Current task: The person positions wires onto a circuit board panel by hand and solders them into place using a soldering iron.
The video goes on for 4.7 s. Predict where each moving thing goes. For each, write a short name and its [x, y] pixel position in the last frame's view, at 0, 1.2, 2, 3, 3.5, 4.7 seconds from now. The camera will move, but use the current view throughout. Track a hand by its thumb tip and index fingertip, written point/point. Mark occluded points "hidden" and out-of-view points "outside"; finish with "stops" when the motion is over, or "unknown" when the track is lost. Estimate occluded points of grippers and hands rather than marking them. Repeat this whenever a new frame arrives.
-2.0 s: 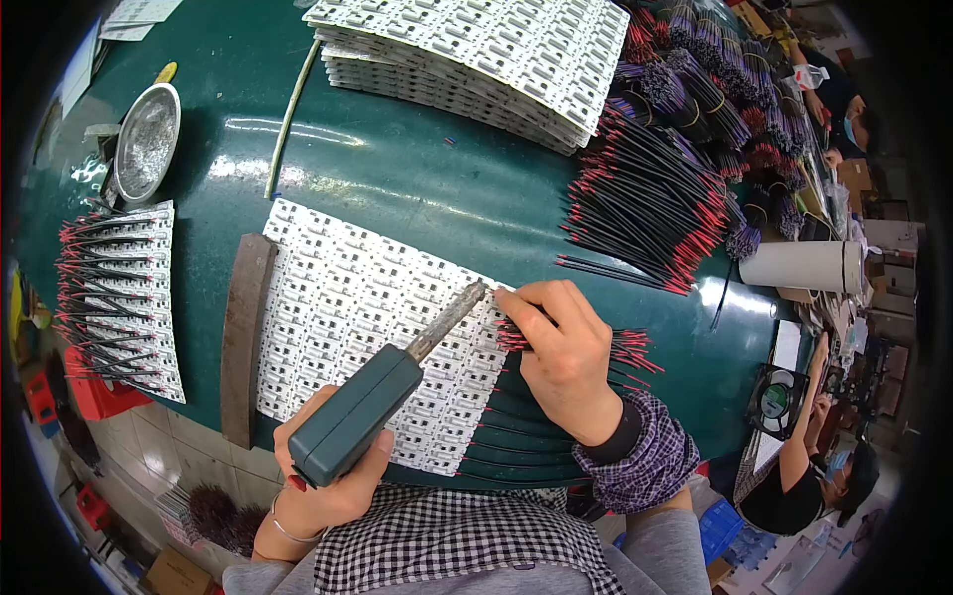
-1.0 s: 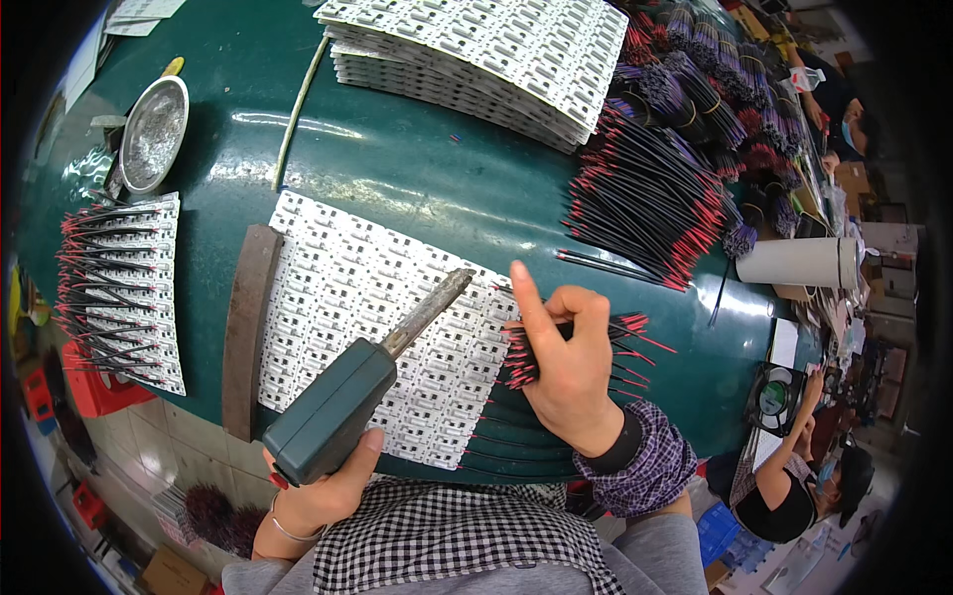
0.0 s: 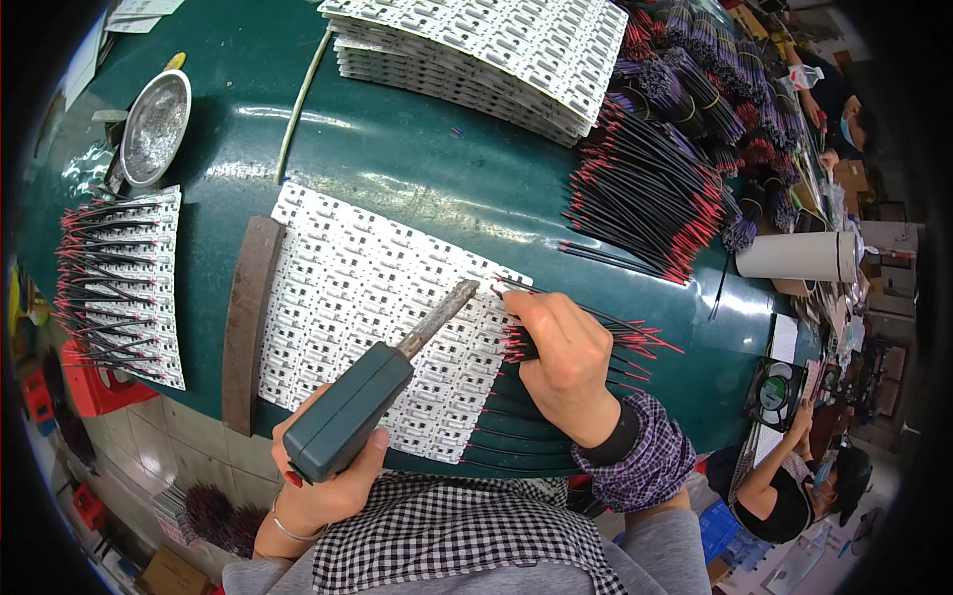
green soldering iron: [368, 391] [373, 396] [352, 400] [372, 410] [362, 416] [344, 420]
handful of black wires with red tips: [578, 341] [578, 333] [571, 340] [569, 355] [568, 355] [568, 367]
left hand: [380, 438]/[368, 405] [378, 444]/[372, 421] [372, 444]/[358, 416] [376, 454]/[369, 430] [368, 458]/[362, 435] [364, 461]/[352, 421]
right hand: [531, 333]/[515, 300] [531, 319]/[515, 299] [537, 343]/[515, 303] [524, 350]/[504, 321] [522, 346]/[504, 321] [531, 364]/[504, 333]

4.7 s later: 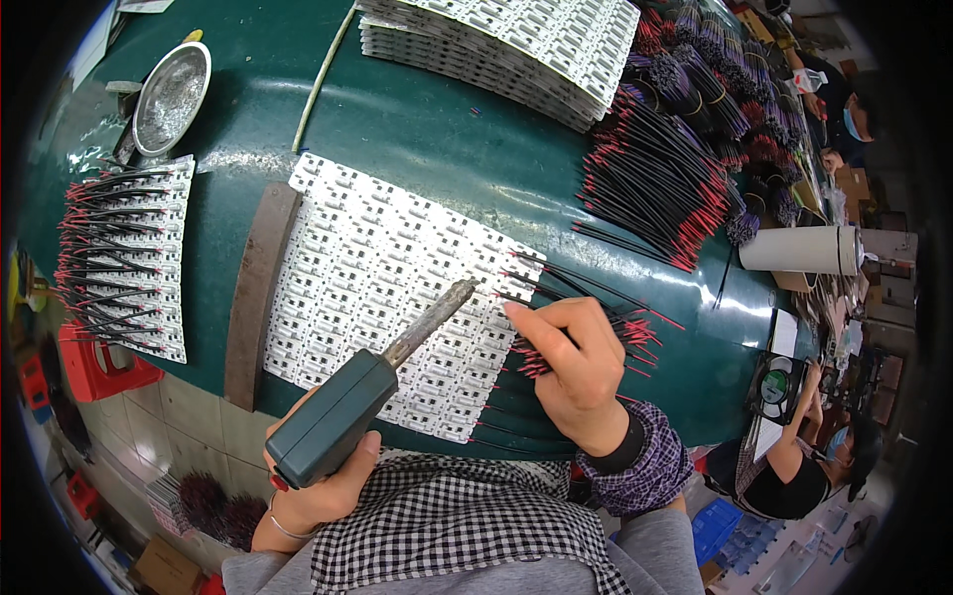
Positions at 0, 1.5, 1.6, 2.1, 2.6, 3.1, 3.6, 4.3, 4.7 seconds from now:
green soldering iron: [351, 397] [377, 409] [378, 409] [344, 414] [352, 416] [364, 420] [372, 421] [373, 424] [343, 428]
handful of black wires with red tips: [581, 344] [576, 338] [576, 339] [576, 350] [573, 367] stops
left hand: [371, 440]/[360, 398] [378, 450]/[374, 427] [377, 453]/[373, 431] [363, 458]/[350, 425] [369, 456]/[356, 421] [372, 460]/[365, 432] [375, 463]/[370, 437] [373, 466]/[370, 444] [357, 468]/[348, 441]
right hand: [543, 342]/[519, 307] [527, 334]/[508, 312] [527, 334]/[508, 313] [544, 356]/[521, 318] [525, 363]/[504, 332] [519, 358]/[504, 337] [519, 356]/[503, 334] [520, 349]/[501, 330] [528, 363]/[500, 334]

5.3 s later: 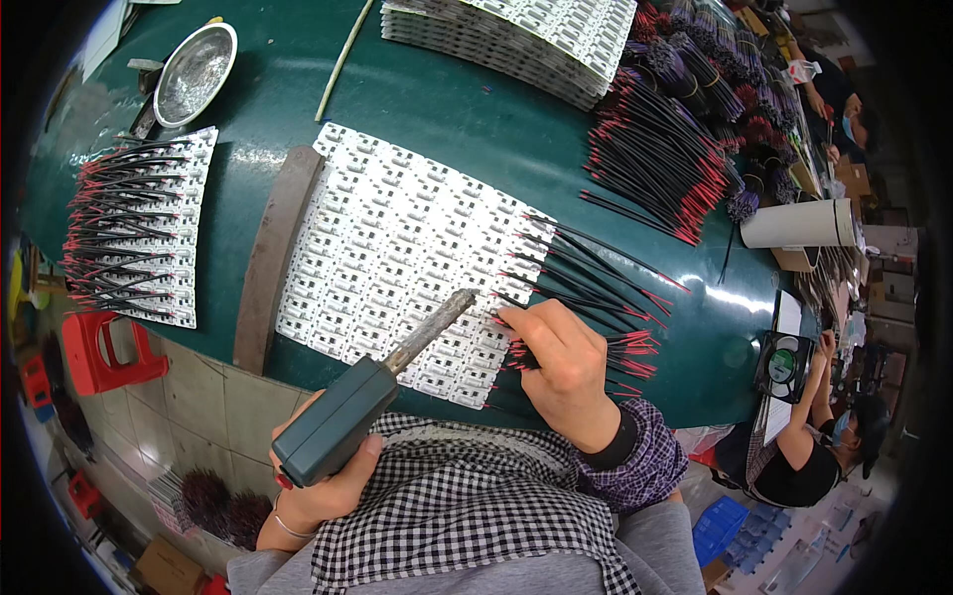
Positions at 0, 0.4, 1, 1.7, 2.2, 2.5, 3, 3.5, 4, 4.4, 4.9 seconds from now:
green soldering iron: [354, 400] [371, 403] [368, 407] [368, 410] [348, 412] [351, 413] [363, 413] [375, 415] [367, 421] [380, 417] [368, 422]
handful of black wires with red tips: [578, 353] [577, 350] [578, 347] [578, 341] [576, 362] [571, 377] [565, 367] stops
left hand: [372, 442]/[361, 409] [375, 448]/[368, 417] [376, 453]/[370, 427] [377, 455]/[371, 432] [368, 452]/[356, 427] [367, 454]/[354, 429] [371, 457]/[362, 428] [376, 459]/[371, 436] [373, 462]/[365, 437] [377, 457]/[374, 435] [375, 462]/[366, 439]
right hand: [526, 345]/[511, 314] [520, 343]/[510, 316] [522, 339]/[508, 312] [526, 334]/[507, 311] [523, 347]/[508, 328] [512, 358]/[496, 338] [516, 354]/[497, 333] [524, 362]/[493, 333] [511, 357]/[495, 336] stops

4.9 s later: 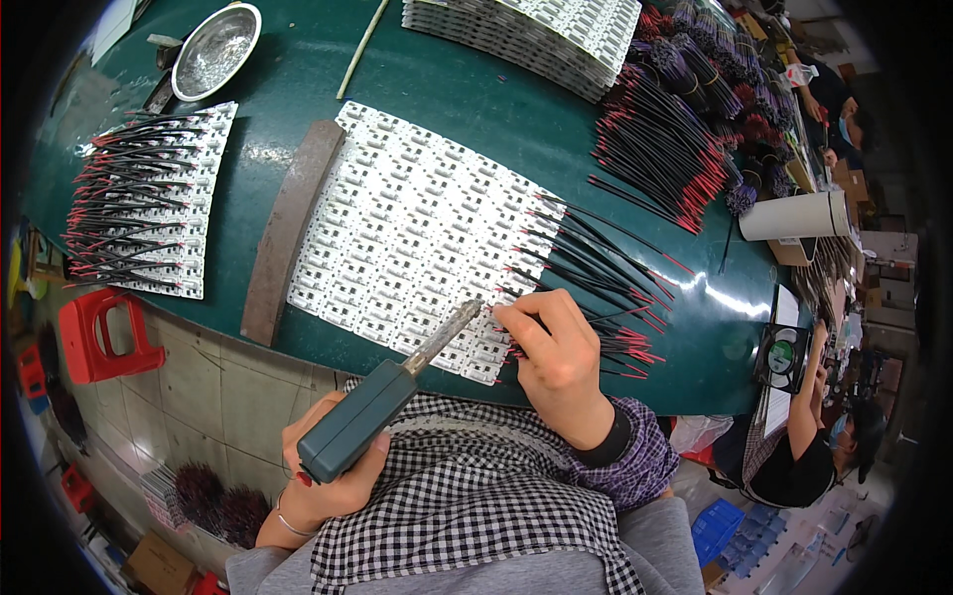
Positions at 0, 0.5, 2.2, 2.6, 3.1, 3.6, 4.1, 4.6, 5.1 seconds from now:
green soldering iron: [377, 400] [371, 402] [371, 414] [379, 410] [373, 414] [360, 414] [348, 415] [362, 421] [373, 425]
handful of black wires with red tips: [575, 344] [575, 338] [559, 371] [557, 366] [565, 361] [561, 365] [553, 382] [552, 383] [545, 383]
left hand: [382, 442]/[375, 417] [379, 448]/[374, 425] [374, 454]/[368, 427] [380, 454]/[374, 428] [377, 453]/[373, 431] [374, 459]/[367, 433] [370, 458]/[356, 434] [373, 461]/[364, 427] [375, 464]/[370, 440]
right hand: [526, 335]/[506, 306] [528, 336]/[504, 309] [530, 369]/[500, 336] [516, 354]/[499, 329] [533, 359]/[502, 326] [530, 362]/[497, 329] [524, 374]/[496, 321] [528, 379]/[500, 345] [520, 379]/[494, 350]

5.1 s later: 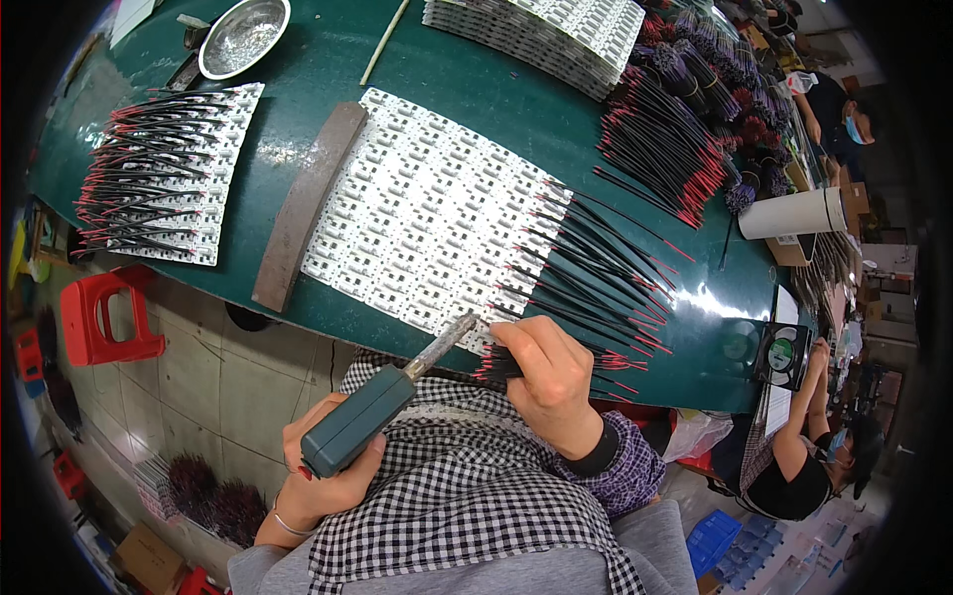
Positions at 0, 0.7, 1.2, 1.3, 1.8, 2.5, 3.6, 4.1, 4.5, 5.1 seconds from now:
green soldering iron: [377, 403] [370, 408] [381, 406] [381, 407] [376, 410] [350, 413] [357, 419] [363, 420] stops
left hand: [377, 444]/[374, 418] [374, 450]/[370, 427] [380, 440]/[376, 422] [380, 443]/[375, 425] [378, 448]/[372, 427] [366, 451]/[357, 424] [365, 454]/[358, 426] [368, 457]/[362, 435] [371, 460]/[366, 436] [369, 461]/[364, 445]
right hand: [526, 362]/[502, 329] [528, 353]/[504, 323] [522, 350]/[503, 326] [522, 351]/[503, 326] [526, 347]/[504, 319] [521, 352]/[502, 326] [511, 363]/[492, 342] [517, 365]/[492, 341] [507, 360]/[494, 346] [504, 362]/[493, 346]

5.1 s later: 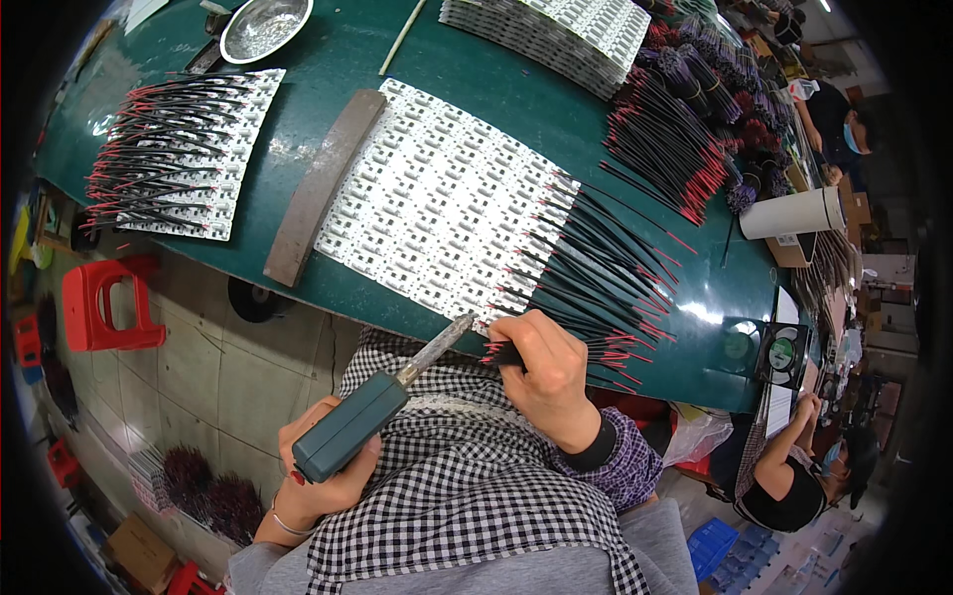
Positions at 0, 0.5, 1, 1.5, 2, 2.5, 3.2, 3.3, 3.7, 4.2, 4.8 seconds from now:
green soldering iron: [369, 409] [378, 413] [333, 384] [351, 277] [408, 225] [420, 229] [417, 235] [418, 231] [431, 235] [385, 247] [409, 247]
handful of black wires with red tips: [554, 356] [555, 351] [561, 351] [622, 210] [589, 200] [589, 201] [591, 202] [592, 202] [592, 203] [598, 193] [587, 215]
left hand: [372, 445]/[367, 428] [374, 444]/[370, 429] [356, 436]/[331, 385] [370, 354]/[360, 274] [424, 273]/[413, 247] [425, 272]/[419, 250] [419, 278]/[417, 257] [421, 273]/[417, 249] [426, 276]/[421, 256] [396, 307]/[391, 251] [411, 292]/[406, 264]
right hand: [510, 349]/[501, 330] [513, 342]/[500, 326] [522, 343]/[505, 322] [578, 186]/[570, 161] [541, 180]/[544, 169] [536, 175]/[544, 169] [537, 175]/[544, 168] [537, 176]/[542, 172] [538, 178]/[542, 173] [560, 167]/[557, 155] [535, 193]/[539, 184]

